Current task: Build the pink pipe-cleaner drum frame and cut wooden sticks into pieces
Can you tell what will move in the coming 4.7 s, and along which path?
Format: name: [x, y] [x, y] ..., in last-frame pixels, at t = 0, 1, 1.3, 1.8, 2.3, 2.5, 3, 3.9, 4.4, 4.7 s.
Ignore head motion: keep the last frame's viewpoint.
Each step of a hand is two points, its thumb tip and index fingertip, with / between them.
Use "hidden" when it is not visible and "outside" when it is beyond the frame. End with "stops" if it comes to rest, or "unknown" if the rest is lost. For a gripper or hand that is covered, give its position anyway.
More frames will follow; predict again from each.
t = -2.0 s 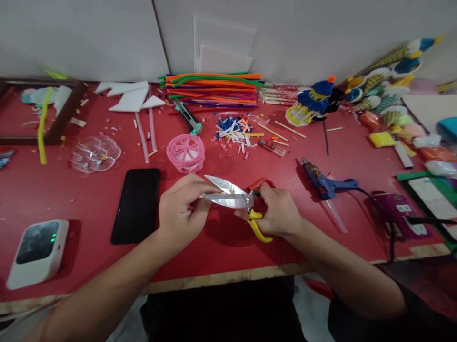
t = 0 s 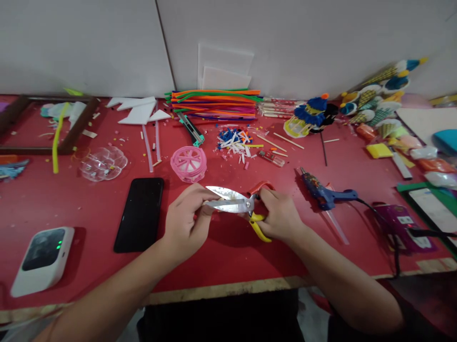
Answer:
scissors with red and yellow handles: [248, 204] [254, 182] [243, 191] [240, 193] stops
long wooden stick: hidden [169, 215] [196, 215] [192, 225] [191, 221] [214, 220] [195, 217] [204, 225] stops
short wooden stick piece: hidden hidden [218, 202] hidden hidden hidden [238, 202] hidden hidden hidden
left hand: [211, 202]/[219, 204] [217, 198]/[223, 189] [206, 181]/[218, 184] [213, 190]/[210, 201] [222, 205]/[210, 208] [217, 248]/[209, 238] [227, 200]/[226, 200] [239, 207]/[227, 201] [240, 210]/[225, 197] [240, 211]/[223, 201]
right hand: [244, 213]/[257, 210] [252, 192]/[263, 191] [255, 206]/[254, 199] [227, 218]/[216, 204] [229, 215]/[227, 219] [239, 207]/[227, 204] [237, 209]/[231, 196] [234, 214]/[225, 201] [231, 222]/[224, 203] [230, 219]/[225, 206]

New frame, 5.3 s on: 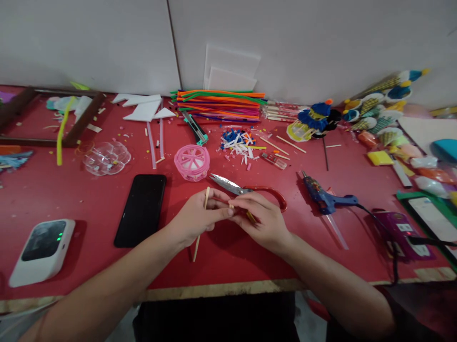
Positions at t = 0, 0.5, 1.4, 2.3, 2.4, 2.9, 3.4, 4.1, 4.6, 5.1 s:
long wooden stick: [201, 224] [197, 220] [209, 233] [203, 213] [207, 223] [221, 238] [231, 238] [204, 188] [219, 191] [224, 179]
short wooden stick piece: [231, 206] [221, 191] [233, 209] [234, 210] [236, 208] [239, 202] [234, 204] [195, 220] [241, 224] [240, 218]
left hand: [241, 212]/[228, 204] [228, 194]/[219, 192] [231, 205]/[238, 214] [207, 178]/[214, 177] [217, 186]/[220, 187] [242, 210]/[235, 208] [243, 213]/[238, 212] [203, 207]/[214, 210] [234, 228]/[241, 218] [229, 219]/[245, 212]
right hand: [234, 214]/[227, 205] [232, 219]/[225, 206] [235, 218]/[233, 205] [236, 217]/[235, 208] [236, 216]/[237, 206] [240, 211]/[237, 193] [240, 217]/[234, 205] [255, 215]/[249, 212] [239, 233]/[247, 217] [238, 220]/[238, 222]

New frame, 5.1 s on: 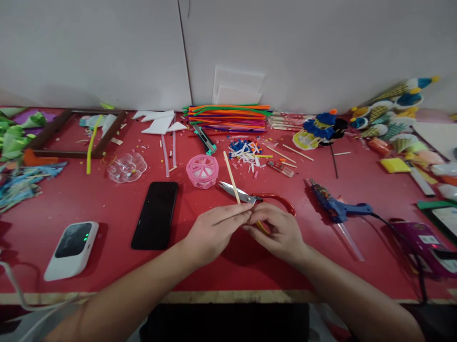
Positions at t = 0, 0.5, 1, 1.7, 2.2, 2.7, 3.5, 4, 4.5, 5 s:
long wooden stick: [233, 185] [240, 183] [233, 187] [236, 184] [242, 184] [249, 180] [246, 188] [247, 189] [237, 181] [241, 185]
short wooden stick piece: [249, 222] [248, 216] [247, 211] hidden hidden hidden hidden hidden hidden hidden
left hand: [239, 224]/[254, 217] [243, 218]/[255, 215] [243, 215]/[234, 213] [249, 217]/[236, 198] [249, 220]/[241, 213] [251, 221]/[250, 219] [251, 232]/[245, 226] [247, 231]/[244, 231] [249, 220]/[244, 220] [252, 223]/[245, 215]
right hand: [248, 225]/[247, 227] [249, 218]/[246, 222] [248, 218]/[251, 223] [241, 227]/[241, 214] [245, 223]/[240, 210] [247, 221]/[243, 209] [243, 231]/[244, 221] [240, 232]/[243, 223] [247, 224]/[243, 215] [246, 224]/[243, 215]

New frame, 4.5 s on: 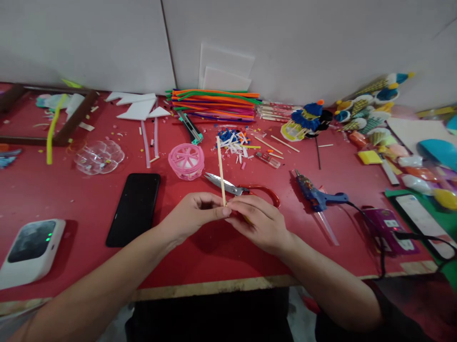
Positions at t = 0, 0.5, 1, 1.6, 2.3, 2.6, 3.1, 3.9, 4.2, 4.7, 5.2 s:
scissors with red and yellow handles: [238, 191] [238, 191] [238, 191] [238, 191] [257, 195] [281, 216] [275, 229] [270, 232] [270, 234] [269, 235] [276, 208]
long wooden stick: [221, 173] [225, 177] [225, 176] [219, 170] [223, 169] [230, 178] [227, 183] [232, 185] [233, 188] [233, 188] [254, 159]
left hand: [233, 213]/[228, 213] [236, 216]/[229, 208] [237, 216]/[230, 203] [232, 207]/[214, 193] [225, 205]/[200, 195] [230, 217]/[204, 202] [229, 221]/[205, 201] [230, 224]/[206, 205] [231, 229]/[207, 207] [232, 228]/[208, 207] [222, 217]/[214, 207]
right hand: [231, 217]/[226, 209] [230, 218]/[227, 208] [231, 217]/[227, 210] [231, 212]/[226, 204] [267, 204]/[275, 202] [280, 235]/[291, 235] [273, 249]/[286, 247] [269, 251]/[286, 247] [268, 253]/[289, 249] [279, 244]/[283, 252] [283, 227]/[294, 234]

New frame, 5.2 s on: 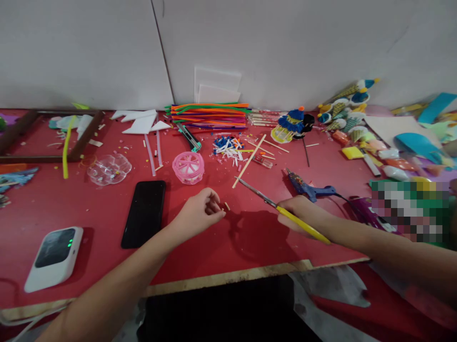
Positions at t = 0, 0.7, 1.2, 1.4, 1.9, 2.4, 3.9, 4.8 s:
scissors with red and yellow handles: [272, 203] [244, 204] [242, 193] [243, 194] [242, 194] [240, 196] [246, 205] [245, 199]
long wooden stick: [249, 161] [226, 151] [233, 143] [232, 146] [233, 149] [229, 145] [237, 153] [243, 153]
left hand: [225, 215]/[217, 207] [211, 188]/[201, 188] [206, 183]/[202, 180] [205, 184]/[204, 182] [205, 185]/[203, 186] [203, 184]/[202, 183] [208, 188]/[207, 184] [209, 187]/[209, 188]
right hand: [280, 220]/[290, 225] [248, 215]/[257, 218] [242, 204]/[249, 201] [244, 202]/[250, 199] [240, 204]/[249, 198] [242, 202]/[251, 205] [243, 211]/[257, 217] [244, 208]/[254, 206]

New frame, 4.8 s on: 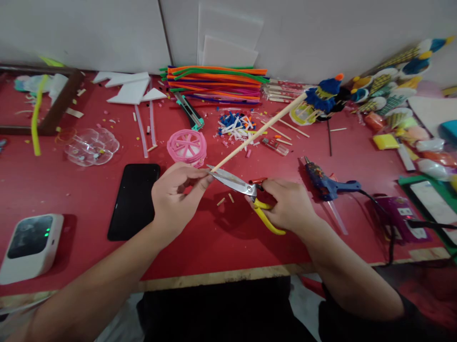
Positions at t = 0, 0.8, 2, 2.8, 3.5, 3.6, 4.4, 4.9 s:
long wooden stick: [258, 133] [265, 135] [242, 154] [247, 156] [242, 149] stops
left hand: [210, 177]/[209, 178] [211, 183]/[211, 184] [204, 180]/[208, 183] [204, 185]/[209, 188] [203, 183]/[206, 188] [203, 183]/[205, 188] [203, 180]/[203, 175] [206, 180]/[203, 179]
right hand: [249, 201]/[261, 199] [257, 200]/[262, 207] [247, 195]/[249, 193] [250, 196]/[251, 197] [249, 198]/[251, 199] [248, 198]/[252, 200] [247, 195]/[252, 195] [248, 196]/[252, 196]

